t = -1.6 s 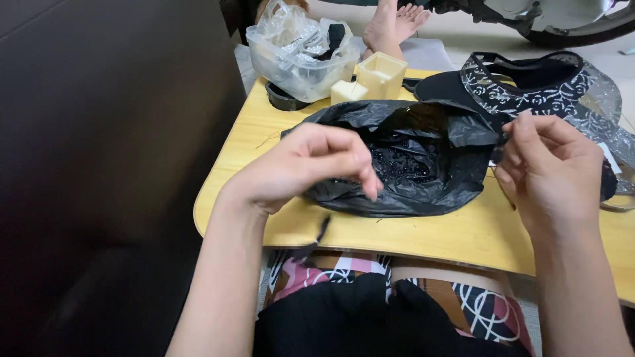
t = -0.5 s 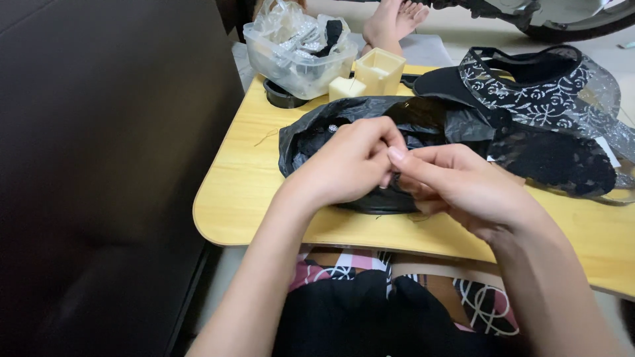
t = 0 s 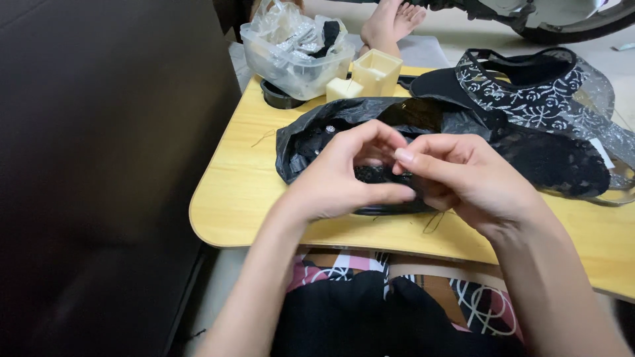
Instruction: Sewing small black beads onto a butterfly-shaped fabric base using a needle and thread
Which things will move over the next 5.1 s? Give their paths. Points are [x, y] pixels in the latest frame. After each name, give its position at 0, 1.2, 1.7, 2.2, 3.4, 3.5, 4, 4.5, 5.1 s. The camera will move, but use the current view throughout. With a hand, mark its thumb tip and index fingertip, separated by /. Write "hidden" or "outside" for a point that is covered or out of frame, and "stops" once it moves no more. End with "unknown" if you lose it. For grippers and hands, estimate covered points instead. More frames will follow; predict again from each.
black butterfly-shaped fabric piece: hidden hidden [392, 185] [399, 187] [404, 189] [403, 189] [402, 187] [399, 187] [370, 163]
sewing needle with black thread: [398, 155] [407, 160] [421, 165] [408, 161] [413, 162] [411, 163] [411, 162] [407, 160] [411, 154]
left hand: [412, 197]/[406, 156] [403, 167]/[433, 141] [397, 161]/[402, 160] [400, 166]/[401, 164] [408, 167]/[408, 172] [407, 165]/[406, 170] [405, 164]/[406, 169] [403, 160]/[406, 167] [355, 142]/[357, 142]
right hand: [401, 157]/[401, 176] [408, 163]/[408, 182] [426, 161]/[418, 171] [413, 166]/[412, 153] [418, 161]/[416, 169] [416, 164]/[413, 171] [414, 163]/[412, 171] [413, 163]/[408, 168] [418, 160]/[414, 167]

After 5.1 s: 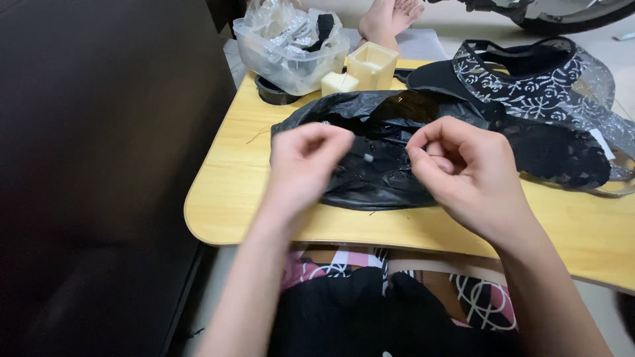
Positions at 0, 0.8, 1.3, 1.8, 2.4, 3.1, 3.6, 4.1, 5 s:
black butterfly-shaped fabric piece: [367, 158] [191, 125] [187, 125] [179, 129] [246, 112] [224, 130] [246, 123] [364, 157] [367, 167]
sewing needle with black thread: [408, 148] [420, 142] [428, 144] [422, 139] [430, 129] [442, 113] [465, 108] [378, 130] [372, 136]
left hand: [351, 136]/[353, 137] [179, 132]/[182, 134] [172, 132]/[178, 139] [179, 132]/[184, 131] [226, 106]/[235, 103] [196, 122]/[202, 127] [219, 115]/[225, 116] [352, 127]/[357, 133] [359, 131]/[365, 137]
right hand: [415, 154]/[411, 161] [427, 140]/[426, 153] [433, 147]/[427, 153] [423, 145]/[422, 138] [266, 193]/[263, 156] [449, 111]/[438, 130] [484, 113]/[481, 112] [384, 142]/[371, 144] [378, 146]/[365, 149]

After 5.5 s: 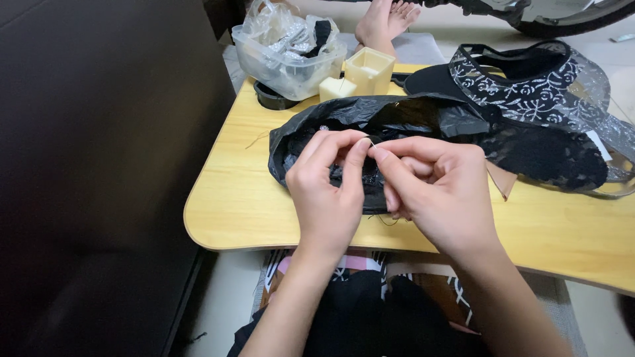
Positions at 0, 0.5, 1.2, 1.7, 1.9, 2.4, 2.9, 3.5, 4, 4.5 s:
black butterfly-shaped fabric piece: [369, 178] hidden hidden [381, 190] [352, 173] [336, 170] [371, 170] [392, 162] [303, 100] [272, 119]
sewing needle with black thread: [371, 143] [370, 142] [399, 134] [568, 87] [571, 95] [557, 101] [400, 155] [425, 145] [435, 142] [488, 132]
left hand: [360, 138]/[366, 144] [362, 141]/[367, 142] [400, 155]/[401, 145] [363, 161]/[366, 166] [333, 152]/[335, 150] [324, 143]/[324, 144] [362, 136]/[363, 143] [348, 150]/[354, 121] [310, 122]/[307, 125] [282, 134]/[274, 138]
right hand: [376, 150]/[367, 160] [370, 157]/[362, 155] [402, 139]/[396, 136] [570, 81]/[538, 106] [565, 92]/[543, 112] [564, 94]/[542, 115] [385, 160]/[403, 182] [408, 151]/[427, 171] [446, 131]/[431, 152] [498, 121]/[486, 139]

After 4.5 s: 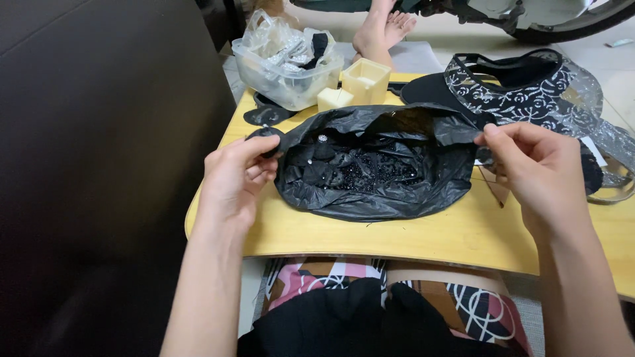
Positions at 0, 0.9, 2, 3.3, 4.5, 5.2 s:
black butterfly-shaped fabric piece: [267, 126] [332, 143] [336, 137] [340, 138] [360, 147] [379, 154]
sewing needle with black thread: [479, 136] [390, 159] [377, 158] [375, 160] [378, 150] [391, 148]
left hand: [278, 141]/[270, 144] [346, 151]/[346, 158] [349, 145]/[344, 159] [354, 147]/[352, 156] [378, 164]/[373, 162] [393, 167]/[392, 154]
right hand: [488, 125]/[478, 143] [397, 163]/[393, 162] [392, 166]/[385, 163] [385, 171]/[381, 164] [380, 173]/[392, 161] [394, 147]/[394, 156]

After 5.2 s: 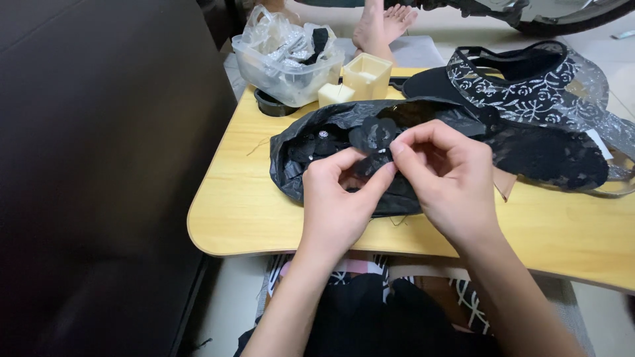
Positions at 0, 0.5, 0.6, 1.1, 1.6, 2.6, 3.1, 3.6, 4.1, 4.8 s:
black butterfly-shaped fabric piece: [380, 151] [287, 120] [276, 119] [325, 132] [351, 139] [360, 146] [266, 125] [275, 148] [277, 150] [290, 172]
sewing needle with black thread: [392, 145] [517, 100] [499, 112] [401, 150] [382, 158] [407, 143] [556, 106] [559, 111] [544, 113] [538, 118]
left hand: [395, 164]/[393, 151] [305, 130]/[301, 127] [295, 127]/[292, 130] [345, 142]/[343, 143] [370, 151]/[367, 154] [377, 158]/[374, 162] [284, 142]/[280, 144] [286, 167]/[287, 169] [305, 176]/[299, 158] [311, 200]/[304, 188]
right hand: [396, 144]/[396, 153] [519, 101]/[520, 113] [502, 112]/[505, 131] [409, 152]/[403, 148] [393, 162]/[388, 157] [409, 150]/[401, 149] [571, 103]/[563, 106] [571, 108]/[566, 112] [560, 109]/[555, 113] [553, 113]/[547, 119]

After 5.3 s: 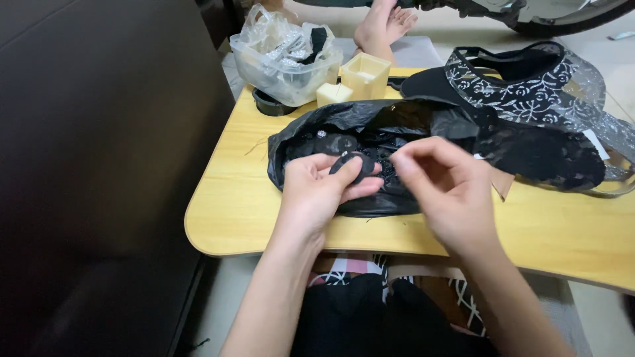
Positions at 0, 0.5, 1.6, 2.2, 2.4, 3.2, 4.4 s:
black butterfly-shaped fabric piece: [344, 154] [340, 147] [355, 158] [364, 162] [337, 149] [265, 128] [336, 132]
sewing needle with black thread: [392, 157] [384, 165] [371, 164] [383, 150] [407, 136] [476, 141] [373, 150]
left hand: [362, 160]/[362, 163] [358, 153]/[361, 155] [379, 175]/[375, 165] [376, 184]/[378, 165] [360, 164]/[351, 155] [278, 136]/[264, 133] [342, 148]/[329, 137]
right hand: [397, 157]/[395, 162] [395, 163]/[391, 171] [383, 159]/[385, 154] [390, 159]/[387, 160] [406, 133]/[407, 145] [479, 140]/[478, 145] [373, 161]/[377, 145]

